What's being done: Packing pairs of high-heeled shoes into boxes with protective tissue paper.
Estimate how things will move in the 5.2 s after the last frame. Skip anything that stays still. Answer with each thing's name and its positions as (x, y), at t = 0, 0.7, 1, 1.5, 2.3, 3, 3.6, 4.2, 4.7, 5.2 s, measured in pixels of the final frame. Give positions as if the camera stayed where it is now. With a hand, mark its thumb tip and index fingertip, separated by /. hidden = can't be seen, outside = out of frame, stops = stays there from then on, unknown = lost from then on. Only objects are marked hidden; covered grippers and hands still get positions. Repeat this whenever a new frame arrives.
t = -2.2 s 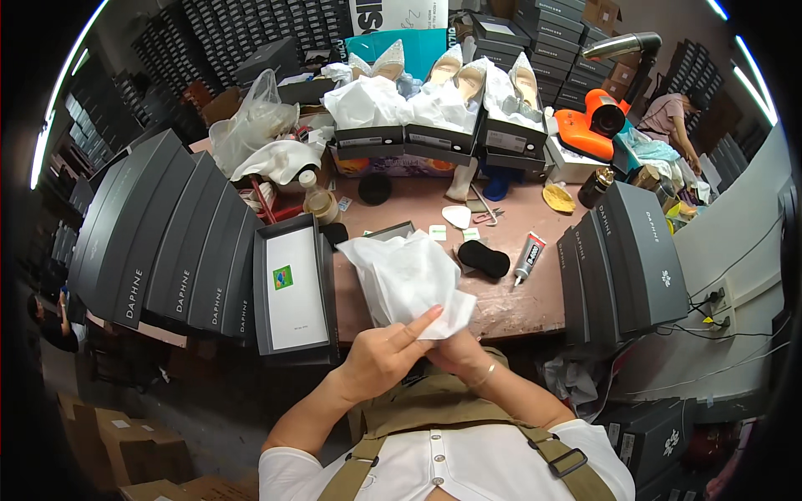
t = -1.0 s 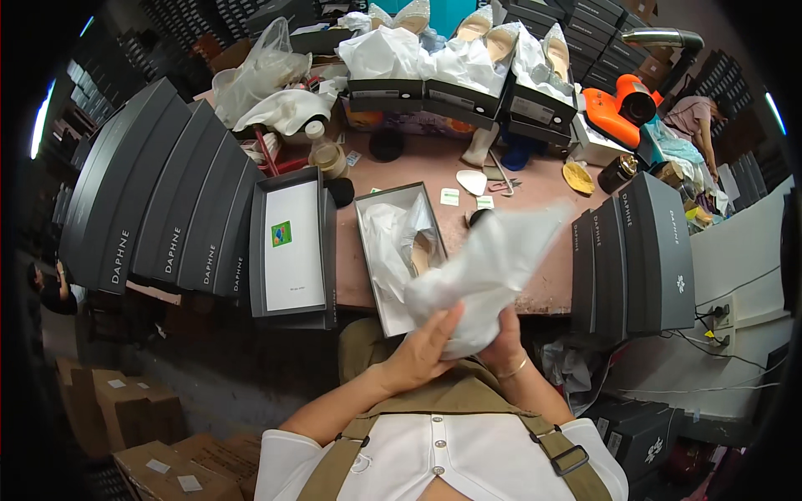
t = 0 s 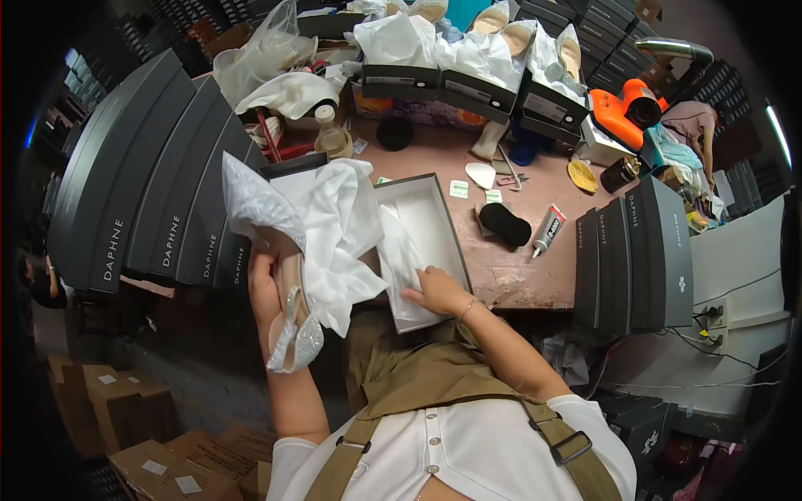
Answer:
high-heeled shoe in white dust bag: (401, 261) (413, 246) hidden hidden hidden hidden hidden hidden hidden hidden
silver glitter high-heeled shoe: (282, 263) (298, 296) (305, 290) (331, 277) (364, 260) (489, 229) (541, 214) (498, 250) (462, 300) (477, 275)
white fabric dust bag: (338, 238) (345, 271) (346, 264) (361, 264) (334, 277) (372, 284) (376, 213) (429, 233) (390, 238) (394, 228)
white tissue liner sheet: (424, 232) (423, 240) (412, 228) (422, 211) (429, 249) (438, 305) stops
left hand: (267, 246)/(275, 232) (289, 288)/(291, 270) (292, 283)/(294, 264) (320, 268)/(321, 249) (351, 253)/(350, 231) (356, 230)/(355, 209) (353, 172)/(356, 149) (395, 210)/(391, 192) (348, 280)/(339, 267) (363, 233)/(374, 211)
right hand: (408, 292)/(418, 277) (425, 266)/(428, 252) (428, 244)/(423, 234) (430, 248)/(417, 213) (441, 256)/(434, 254) (558, 275)/(530, 250) (596, 277)/(557, 243) (577, 293)/(524, 266) (504, 324)/(483, 308) (555, 280)/(501, 268)

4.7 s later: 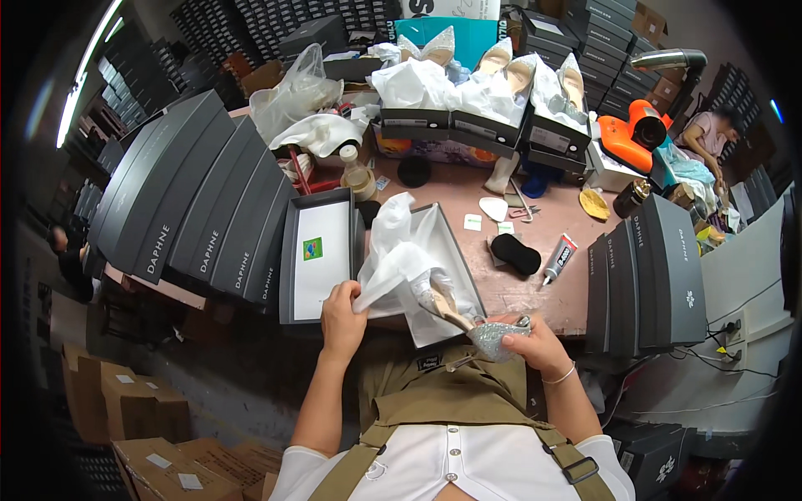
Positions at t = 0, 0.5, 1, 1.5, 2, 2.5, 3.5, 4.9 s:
silver glitter high-heeled shoe: (461, 316) (474, 291) (473, 281) hidden hidden hidden hidden hidden
white fabric dust bag: (395, 257) (395, 238) (411, 241) (460, 262) (494, 266) (445, 257) (472, 263) (437, 276)
white tissue liner sheet: (432, 323) (432, 323) (432, 323) (432, 323) (432, 323) (432, 323) (424, 259) (417, 269)
left hand: (364, 300)/(357, 287) (376, 255)/(385, 236) (415, 242)/(420, 229) (486, 336)/(506, 320) (518, 395)/(541, 383) (429, 293)/(409, 258) (431, 271)/(419, 256) (380, 276)/(364, 261)
right hand: (502, 340)/(486, 328) (548, 296)/(500, 288) (544, 279)/(499, 281) (507, 284)/(486, 264) (527, 288)/(498, 268) (441, 352)/(437, 319) (466, 258)/(466, 238) (432, 252)/(437, 241)

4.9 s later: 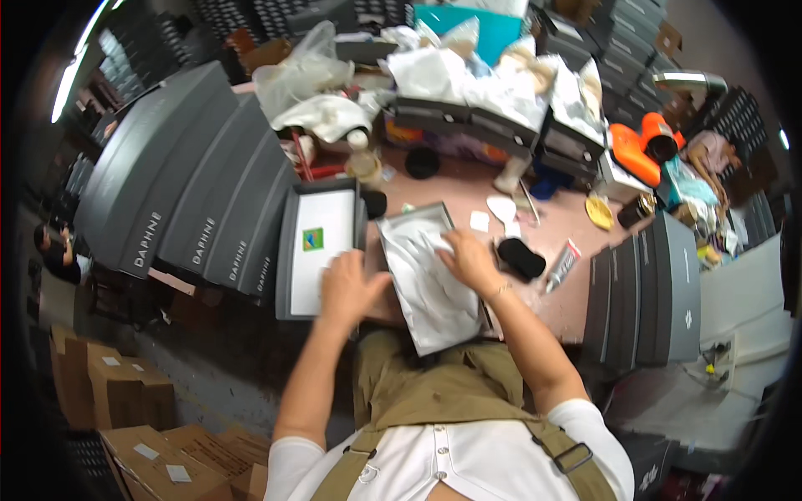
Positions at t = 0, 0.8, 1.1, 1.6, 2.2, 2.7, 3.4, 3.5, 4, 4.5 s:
dark gray shoe box: (432, 279) (417, 287) (456, 277) (676, 299) (681, 283) stops
dark gray shoe box lid: (320, 248) (417, 276) (461, 267) (709, 288) (710, 277) stops
dark gray shoe box: (573, 144) (573, 144) (573, 144) (573, 144) (573, 146) (599, 163) (416, 301) (417, 298) (417, 291) (417, 291)
silver glitter high-heeled shoe: (590, 91) (590, 91) (590, 91) (590, 91) (592, 96) (635, 113) (420, 283) (426, 272) (435, 259) (479, 252)
silver glitter high-heeled shoe: hidden hidden hidden hidden hidden hidden (424, 228) (430, 219) (430, 219) (416, 259)
white fabric dust bags: (566, 98) (566, 98) (566, 98) (566, 98) (569, 103) (600, 113) (381, 305) (387, 293) (315, 225) (320, 240)
left hand: (383, 274)/(367, 257) (388, 290)/(389, 284) (411, 286)/(425, 271) (533, 351)/(548, 322) (461, 326)/(460, 313) (484, 323)/(484, 303) (382, 315)/(381, 299) (383, 304)/(384, 300) (330, 260)/(315, 231) (431, 323)/(421, 284)
right hand: (438, 251)/(443, 240) (446, 260)/(455, 274) (488, 292)/(507, 248) (725, 315)/(725, 305) (599, 146)/(599, 159) (633, 189)/(624, 188) (452, 342)/(457, 323) (433, 340)/(439, 325) (446, 323)/(452, 316) (458, 293)/(460, 276)

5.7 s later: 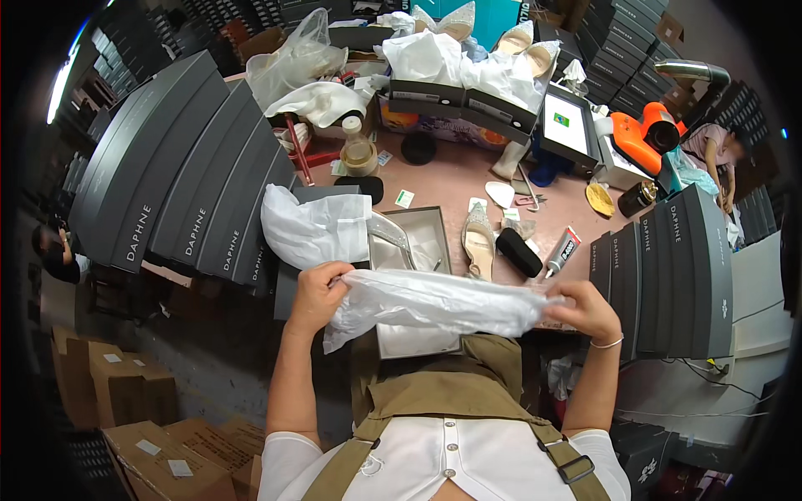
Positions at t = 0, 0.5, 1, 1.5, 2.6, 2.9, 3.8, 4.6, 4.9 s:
thin translucent wrapping sheet: (439, 304) (433, 293) (498, 165) (521, 183) stops
thin translucent wrapping sheet: (376, 307) (405, 281) (331, 314) (362, 233) (407, 336) (390, 340) (424, 337) (414, 329) (426, 325)
left hand: (351, 282)/(354, 274) (413, 320)/(400, 305) (295, 279)/(311, 277) (378, 246)/(360, 227) (338, 305)/(344, 294) (319, 298)/(327, 292) (321, 309)/(332, 304) (305, 310)/(330, 288) (331, 311)/(358, 292)
right hand: (545, 308)/(547, 297) (447, 293)/(443, 301) (507, 159)/(513, 163) (413, 270)/(406, 242) (495, 366)/(506, 304) (492, 344)/(492, 328) (547, 331)/(549, 330) (494, 347)/(498, 338) (500, 346)/(506, 302)

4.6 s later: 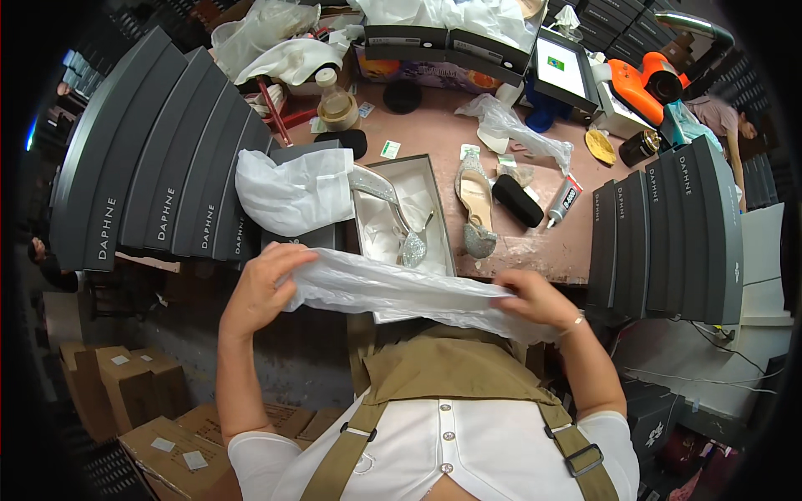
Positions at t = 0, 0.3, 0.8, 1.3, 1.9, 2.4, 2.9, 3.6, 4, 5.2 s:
silver glitter high-heeled shoe: (391, 210) (391, 210) (391, 210) (404, 215) (413, 327) (437, 372) (441, 358) (436, 359) (413, 334) (402, 328)
thin translucent wrapping sheet: (407, 292) (419, 286) (382, 247) (395, 253) (495, 213) (410, 266) (396, 284) (433, 302) (435, 295) (456, 280)
left hand: (287, 282)/(311, 254) (315, 280)/(342, 255) (331, 270)/(331, 255) (397, 243)/(418, 229) (384, 309)/(430, 312) (410, 314)/(427, 290) (399, 309)/(397, 275) (425, 337)/(427, 311) (404, 332)/(412, 302) (382, 280)/(409, 263)
right hand: (497, 306)/(500, 295) (503, 305)/(507, 255) (394, 232)/(399, 228) (417, 279)/(414, 273) (510, 236)/(512, 222) (446, 330)/(441, 302) (451, 305)/(448, 297) (464, 283)/(471, 279) (484, 287)/(478, 280) (450, 310)/(447, 302)

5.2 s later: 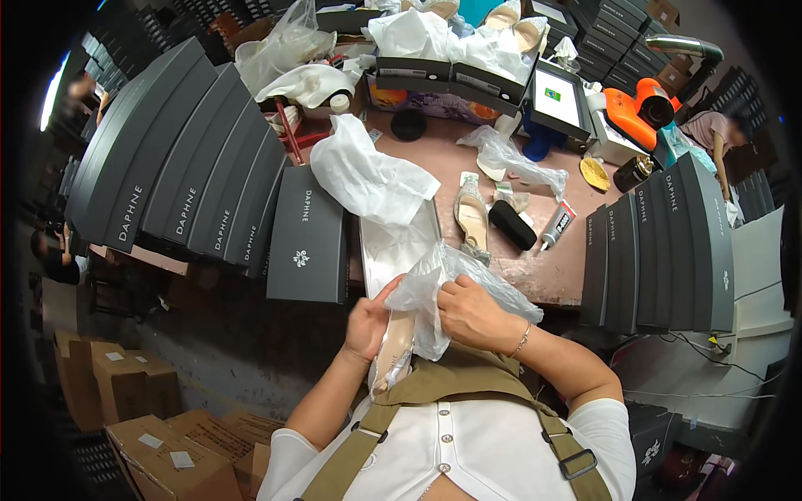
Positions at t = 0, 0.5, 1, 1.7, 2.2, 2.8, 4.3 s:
silver glitter high-heeled shoe: (399, 336) (394, 343) (404, 349) (417, 316) (407, 315) (406, 312) (412, 231)
thin translucent wrapping sheet: (514, 159) (514, 159) (514, 159) (514, 159) (514, 159) (514, 159) (495, 300)
thin translucent wrapping sheet: (451, 294) (427, 308) (444, 318) (416, 268) (397, 284) (392, 251) (411, 207)
left hand: (382, 291)/(408, 278) (406, 311)/(407, 280) (417, 324)/(420, 290) (384, 277)/(397, 259) (392, 287)/(384, 250) (391, 287)/(368, 244) (448, 309)/(463, 284)
right hand: (445, 322)/(442, 314) (463, 297)/(464, 247) (482, 283)/(483, 280) (404, 315)/(404, 300) (401, 337)/(397, 315) (407, 273)/(407, 241) (519, 305)/(514, 290)

